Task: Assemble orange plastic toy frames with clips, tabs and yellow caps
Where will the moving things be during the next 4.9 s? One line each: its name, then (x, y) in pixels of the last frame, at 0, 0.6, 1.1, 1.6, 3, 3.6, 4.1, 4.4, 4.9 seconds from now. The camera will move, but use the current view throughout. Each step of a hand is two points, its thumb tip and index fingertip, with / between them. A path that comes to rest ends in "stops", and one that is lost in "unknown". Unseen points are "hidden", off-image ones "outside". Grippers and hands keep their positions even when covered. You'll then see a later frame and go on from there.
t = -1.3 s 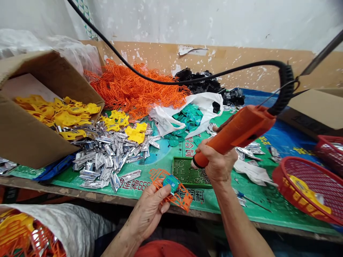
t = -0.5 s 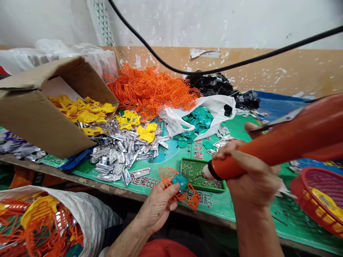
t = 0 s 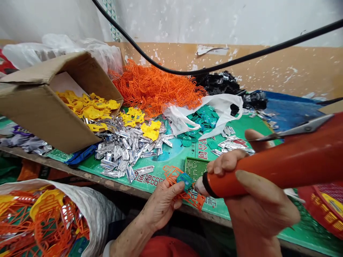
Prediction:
orange electric screwdriver: (292, 161) (288, 159) (305, 173) (338, 127) outside stops
orange toy frame with teal cap: (185, 186) (184, 187) (183, 188) (184, 191) (174, 181) (176, 184) (173, 183) (175, 172) (168, 175)
silver plastic clip: hidden hidden hidden (253, 210) (247, 203) (197, 194) (187, 180) (189, 178) (192, 174)
left hand: (187, 183)/(188, 183) (188, 182)/(188, 182) (188, 183)/(187, 184) (188, 187)/(186, 181) (180, 176)/(177, 166) (177, 167)/(183, 169) (171, 162)/(180, 167) (164, 164)/(166, 159) (160, 166)/(160, 165)
right hand: (240, 167)/(251, 135) (233, 168)/(244, 137) (220, 174)/(238, 145) (253, 137)/(266, 122) (250, 208)/(243, 205) (197, 187)/(198, 184) (188, 178)/(187, 172) unknown

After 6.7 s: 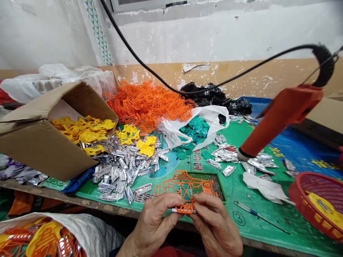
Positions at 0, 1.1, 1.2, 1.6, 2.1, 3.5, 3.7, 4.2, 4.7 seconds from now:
orange electric screwdriver: (278, 121) (278, 121) (278, 121) (278, 121) (278, 121) (278, 121) (281, 98) (238, 142) (234, 155)
orange toy frame with teal cap: (185, 191) (191, 192) (192, 192) (189, 192) (187, 202) (177, 211) (171, 206) (170, 204) (171, 203)
silver plastic clip: (182, 211) (191, 210) (192, 210) (191, 209) (188, 223) (177, 208) (170, 202) (170, 197) (172, 197)
left hand: (180, 211)/(191, 207) (178, 212)/(186, 212) (178, 211)/(188, 211) (178, 209)/(187, 211) (178, 222)/(189, 232) (179, 214)/(185, 213) (172, 207)/(178, 204) (173, 201)/(177, 197) (174, 200)/(179, 198)
right hand: (194, 216)/(194, 209) (200, 214)/(196, 203) (201, 214)/(197, 203) (199, 213)/(194, 204) (194, 225)/(188, 222) (286, 129)/(309, 106) (262, 113)/(249, 104) (209, 153)/(213, 150) (206, 162)/(212, 162)

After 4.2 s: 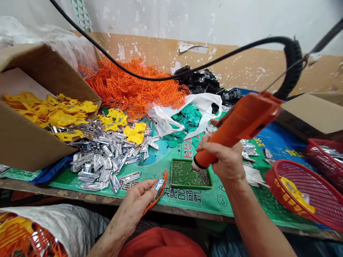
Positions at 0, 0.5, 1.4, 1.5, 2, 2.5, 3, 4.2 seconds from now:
orange electric screwdriver: (237, 128) (229, 142) (227, 146) (229, 146) hidden hidden (202, 140) (233, 148)
silver plastic clip: (159, 186) (161, 185) (162, 184) (163, 184) (163, 183) (163, 183) (163, 184) (161, 178)
left hand: (162, 189)/(166, 185) (163, 188)/(168, 185) (165, 189)/(171, 179) (165, 189)/(171, 178) (165, 190)/(174, 180) (166, 190)/(174, 180) (167, 189)/(175, 181) (167, 181)/(169, 175)
right hand: (202, 141)/(207, 138) (198, 150)/(204, 150) (197, 153)/(203, 145) (198, 153)/(204, 147) (192, 150)/(204, 125) (180, 155)/(194, 126) (177, 156)/(191, 131) (200, 156)/(208, 153)

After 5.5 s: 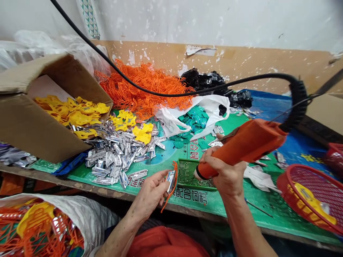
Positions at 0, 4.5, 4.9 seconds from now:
orange electric screwdriver: (241, 146) (277, 96) (277, 96)
orange toy frame with teal cap: (171, 186) (156, 184) (157, 189)
left hand: (172, 181)/(173, 173) (151, 164)/(156, 170) (152, 169)/(158, 172)
right hand: (206, 154)/(213, 147) (205, 157)/(218, 141) (177, 169)/(175, 163)

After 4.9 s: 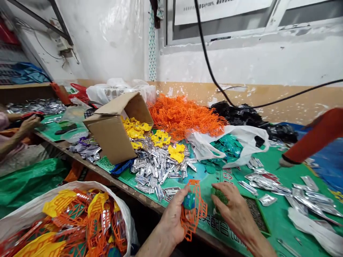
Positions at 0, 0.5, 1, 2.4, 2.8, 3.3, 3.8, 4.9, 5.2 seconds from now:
orange toy frame with teal cap: (192, 208) (188, 210) (175, 192) (186, 199) (187, 206) (191, 193) (189, 186) (201, 199) (204, 199)
silver plastic clip: hidden (191, 164) (191, 183) (201, 196) (200, 209) (196, 191) (193, 199) (199, 211) (206, 216)
left hand: (188, 186)/(193, 191) (181, 190)/(185, 193) (169, 179)/(175, 181) (182, 190)/(181, 183) (185, 194)/(185, 186) (186, 191)/(185, 180) (194, 193)/(195, 185) (199, 203)/(207, 202) (203, 213)/(214, 214)
right hand: (211, 193)/(208, 186) (188, 168)/(190, 164) (191, 180)/(194, 188) (205, 198)/(198, 193) (207, 210)/(197, 202) (197, 195)/(191, 191) (195, 202)/(192, 187) (206, 211)/(202, 209) (209, 220)/(207, 217)

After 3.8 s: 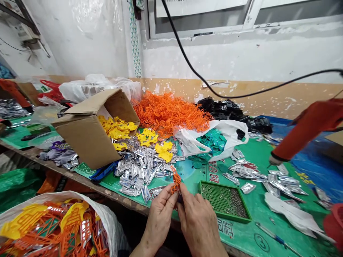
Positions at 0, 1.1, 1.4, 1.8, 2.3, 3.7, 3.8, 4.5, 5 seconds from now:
orange toy frame with teal cap: (176, 184) (187, 197) (190, 196) (200, 205) (204, 210) (204, 208) (204, 208) (200, 210) (198, 223)
silver plastic clip: hidden hidden hidden (193, 190) (195, 193) (202, 192) (202, 192) (196, 194) (186, 213)
silver plastic clip: (180, 197) (185, 210) (192, 213) (199, 226) (204, 229) (202, 225) (203, 225) (202, 228) (201, 243)
left hand: (180, 192)/(182, 183) (185, 201)/(194, 199) (189, 210)/(199, 211) (194, 223)/(209, 223) (197, 233)/(209, 232) (186, 217)/(194, 222) (187, 218)/(195, 222) (193, 224)/(200, 227) (195, 245)/(201, 254)
right hand: (183, 200)/(179, 185) (191, 209)/(188, 207) (195, 217)/(193, 214) (203, 232)/(205, 228) (208, 238)/(208, 236) (211, 230)/(207, 222) (211, 230)/(208, 222) (208, 230)/(204, 224) (203, 240)/(199, 240)

